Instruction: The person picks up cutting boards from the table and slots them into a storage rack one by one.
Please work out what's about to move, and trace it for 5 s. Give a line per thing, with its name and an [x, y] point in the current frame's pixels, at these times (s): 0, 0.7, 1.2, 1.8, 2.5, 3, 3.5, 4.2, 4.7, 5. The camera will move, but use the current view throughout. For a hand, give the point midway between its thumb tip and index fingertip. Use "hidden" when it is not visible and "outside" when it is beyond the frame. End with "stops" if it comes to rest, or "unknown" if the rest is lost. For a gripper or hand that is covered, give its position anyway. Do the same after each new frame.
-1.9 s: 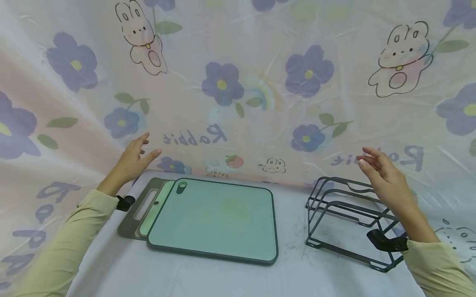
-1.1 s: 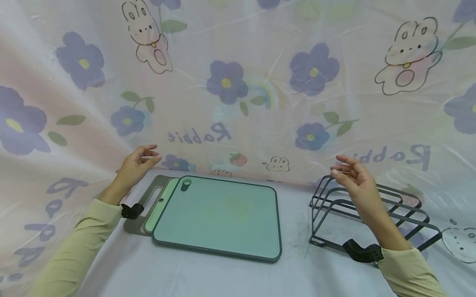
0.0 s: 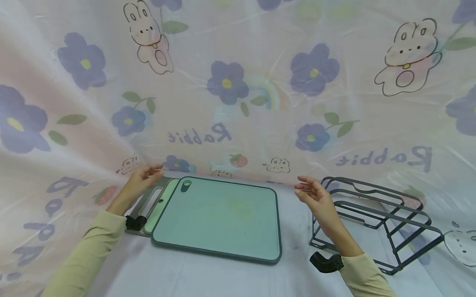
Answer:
left hand: [162, 170] [169, 185] [167, 193] [170, 200] [171, 202] [170, 202] [172, 201] [170, 203] stops
right hand: [300, 185] [293, 193] [289, 200] [287, 207] [281, 216] [277, 218] [277, 220] [279, 218] stops

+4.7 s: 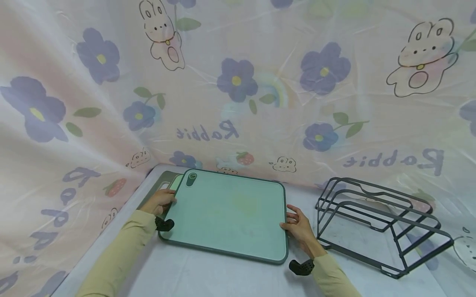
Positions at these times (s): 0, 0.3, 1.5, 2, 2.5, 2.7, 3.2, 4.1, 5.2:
teal cutting board with dark green rim: [228, 214] [227, 213] [230, 211] [232, 204] [233, 200] [233, 197] [232, 190] [236, 176] [248, 159]
left hand: [176, 198] [175, 199] [178, 190] [175, 185] [173, 180] [172, 176] [170, 170] [172, 157] [182, 138]
right hand: [287, 216] [286, 217] [291, 208] [293, 200] [295, 195] [296, 194] [296, 184] [302, 173] [320, 155]

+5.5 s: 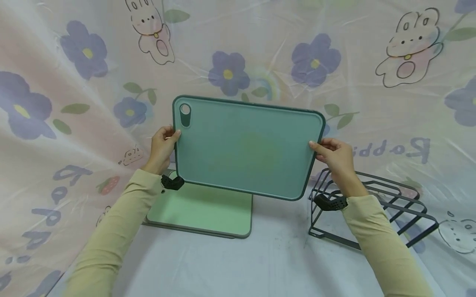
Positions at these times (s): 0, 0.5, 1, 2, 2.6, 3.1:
teal cutting board with dark green rim: [245, 148] [251, 146] [256, 143] [270, 144] [282, 146] [295, 150]
left hand: [179, 130] [188, 127] [194, 126] [211, 129] [223, 130] [235, 134]
right hand: [316, 143] [322, 142] [325, 139] [338, 141] [351, 142] [364, 147]

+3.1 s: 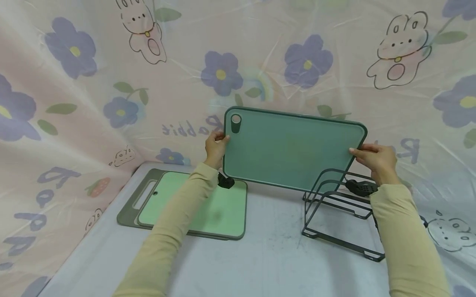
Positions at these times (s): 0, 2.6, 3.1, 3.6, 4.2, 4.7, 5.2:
teal cutting board with dark green rim: [289, 151] [345, 169] [354, 173] stops
left hand: [229, 134] [280, 148] [287, 148] [289, 147] [288, 151] [285, 164] [282, 173]
right hand: [356, 147] [425, 173] [437, 180] [439, 182] [436, 191] [411, 209] [406, 213]

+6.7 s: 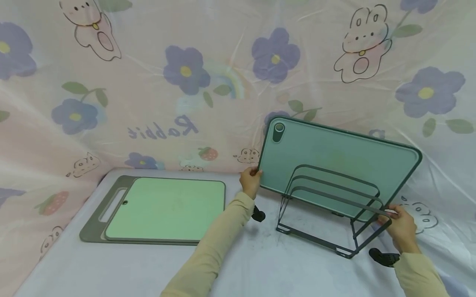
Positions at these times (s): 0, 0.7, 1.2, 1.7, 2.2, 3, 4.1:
left hand: [263, 169] [264, 169] [263, 171] [252, 167] [238, 166] [214, 163] [176, 167]
right hand: [388, 214] [388, 217] [392, 205] [399, 201] [405, 189] [373, 173] [287, 175]

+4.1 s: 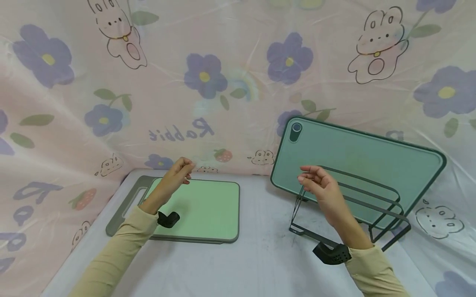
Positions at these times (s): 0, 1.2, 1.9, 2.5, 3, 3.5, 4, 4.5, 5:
left hand: [195, 167] [155, 174] [143, 183] [140, 194] [145, 196] [147, 199] stops
right hand: [302, 174] [268, 184] [254, 192] [247, 200] [242, 204] [241, 206] stops

